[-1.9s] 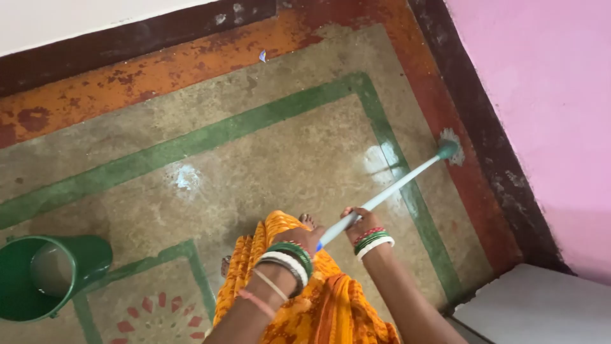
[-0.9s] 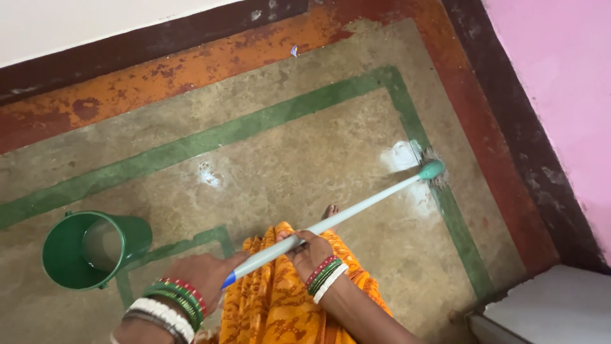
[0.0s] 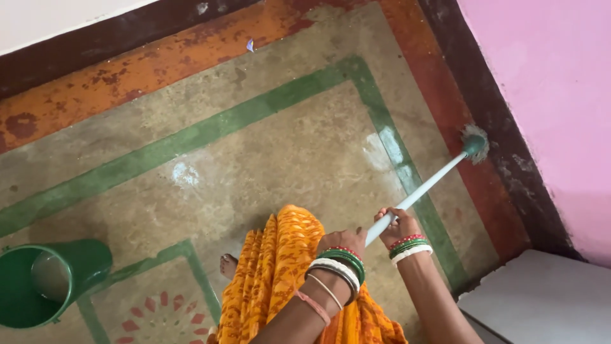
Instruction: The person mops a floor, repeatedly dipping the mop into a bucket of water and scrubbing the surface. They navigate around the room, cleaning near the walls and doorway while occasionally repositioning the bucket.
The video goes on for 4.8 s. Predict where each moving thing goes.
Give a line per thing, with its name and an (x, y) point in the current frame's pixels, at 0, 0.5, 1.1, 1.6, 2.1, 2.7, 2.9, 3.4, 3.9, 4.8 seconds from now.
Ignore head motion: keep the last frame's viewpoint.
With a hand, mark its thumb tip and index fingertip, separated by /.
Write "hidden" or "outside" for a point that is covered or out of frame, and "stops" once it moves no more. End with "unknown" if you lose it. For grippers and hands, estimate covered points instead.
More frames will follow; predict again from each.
gray-handled mop with green head: (418, 193) (382, 212) (290, 265) (326, 244) (420, 205) (419, 205) (389, 216) (313, 268) (334, 248) (414, 186)
left hand: (354, 244)/(355, 236) (298, 280)/(307, 260) outside/(183, 318) (198, 331)/(230, 294) (354, 245)/(355, 244) (349, 254)/(352, 247) (308, 267)/(312, 260) outside/(207, 333) outside/(237, 317) (343, 232)/(345, 225)
right hand: (392, 208)/(390, 210) (342, 231)/(340, 232) (280, 262)/(273, 266) (308, 242)/(305, 245) (400, 207)/(399, 210) (393, 211)/(392, 214) (363, 222)/(361, 224) (290, 267)/(289, 268) (311, 248)/(312, 250) (382, 193)/(384, 194)

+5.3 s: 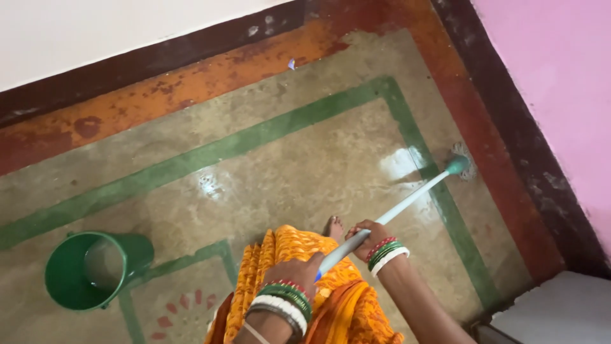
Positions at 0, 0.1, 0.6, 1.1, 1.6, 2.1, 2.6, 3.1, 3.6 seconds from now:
gray-handled mop with green head: (391, 213) (376, 220) (336, 243) (400, 197) (445, 165) (411, 177) (352, 220) (359, 206) (427, 162)
left hand: (312, 282)/(317, 258) (294, 302)/(299, 269) outside/(255, 310) (350, 310)/(347, 293) (394, 227)/(391, 220) (353, 252)/(350, 227) (281, 327)/(280, 286) (307, 331)/(303, 290) (382, 235)/(376, 215)
right hand: (359, 223)/(360, 226) (344, 230)/(345, 233) (304, 258)/(305, 258) (370, 215)/(370, 217) (417, 186)/(415, 189) (388, 187)/(382, 192) (331, 219)/(329, 230) (339, 205)/(337, 215) (404, 172)/(396, 176)

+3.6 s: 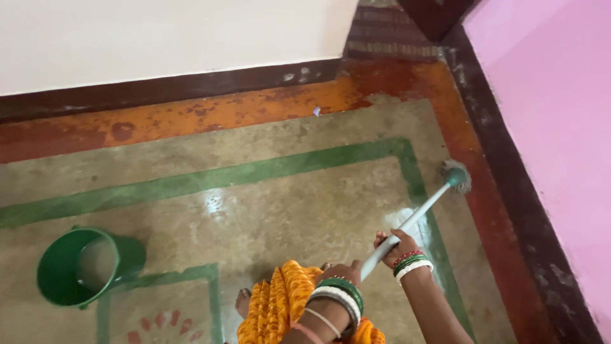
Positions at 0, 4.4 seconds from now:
gray-handled mop with green head: (410, 223) (375, 245)
left hand: (346, 287)/(346, 265) (323, 343)/(318, 330)
right hand: (392, 230)/(384, 233) (352, 243)/(351, 247)

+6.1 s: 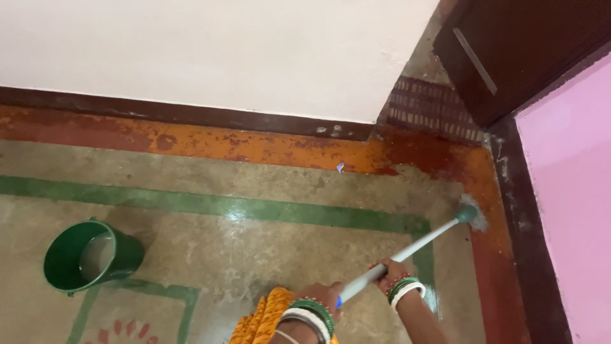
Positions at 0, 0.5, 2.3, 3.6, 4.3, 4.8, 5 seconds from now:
gray-handled mop with green head: (405, 254) (322, 284) (385, 220) (361, 258) (398, 220) (406, 228) (380, 242)
left hand: (338, 311)/(337, 294) outside/(234, 334) unknown
right hand: (383, 261)/(382, 261) (303, 291)/(300, 293) (363, 230)/(362, 233) (361, 248)/(361, 256) (397, 220)/(396, 226) (406, 230)/(404, 239) (380, 245)/(373, 248)

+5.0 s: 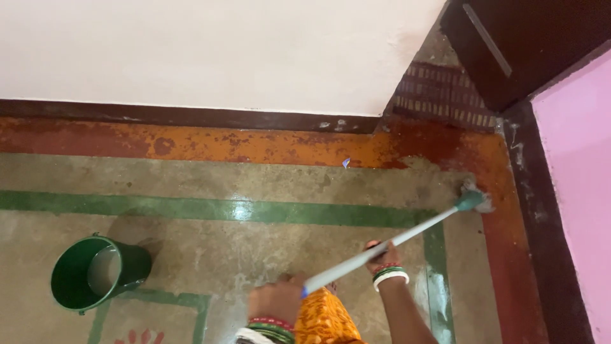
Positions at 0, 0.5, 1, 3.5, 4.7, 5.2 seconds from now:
gray-handled mop with green head: (393, 243) (354, 282) (390, 266) (422, 218) (359, 250) (326, 278)
left hand: (296, 290)/(297, 287) outside/(244, 336) outside/(306, 326) (386, 295)/(373, 281) unknown
right hand: (391, 241)/(383, 244) (327, 279)/(325, 280) (360, 273)/(360, 276) (394, 237)/(395, 238) (334, 267)/(334, 268) (301, 302)/(304, 299)

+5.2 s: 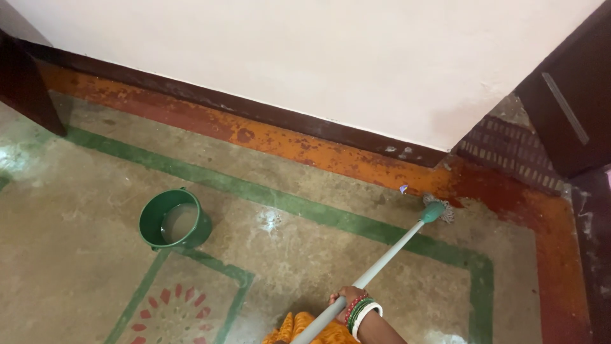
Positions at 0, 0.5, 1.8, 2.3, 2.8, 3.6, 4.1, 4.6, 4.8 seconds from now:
gray-handled mop with green head: (368, 276) (401, 241) (376, 259) (345, 279) (363, 256) (445, 218) (386, 265) (347, 299) (351, 296)
right hand: (340, 291)/(343, 290) (378, 253)/(378, 255) (349, 270)/(348, 272) (301, 307)/(300, 309) (338, 265)/(339, 267) (424, 241)/(417, 238) (378, 267)/(371, 268) (337, 300)/(331, 302) (342, 292)/(336, 296)

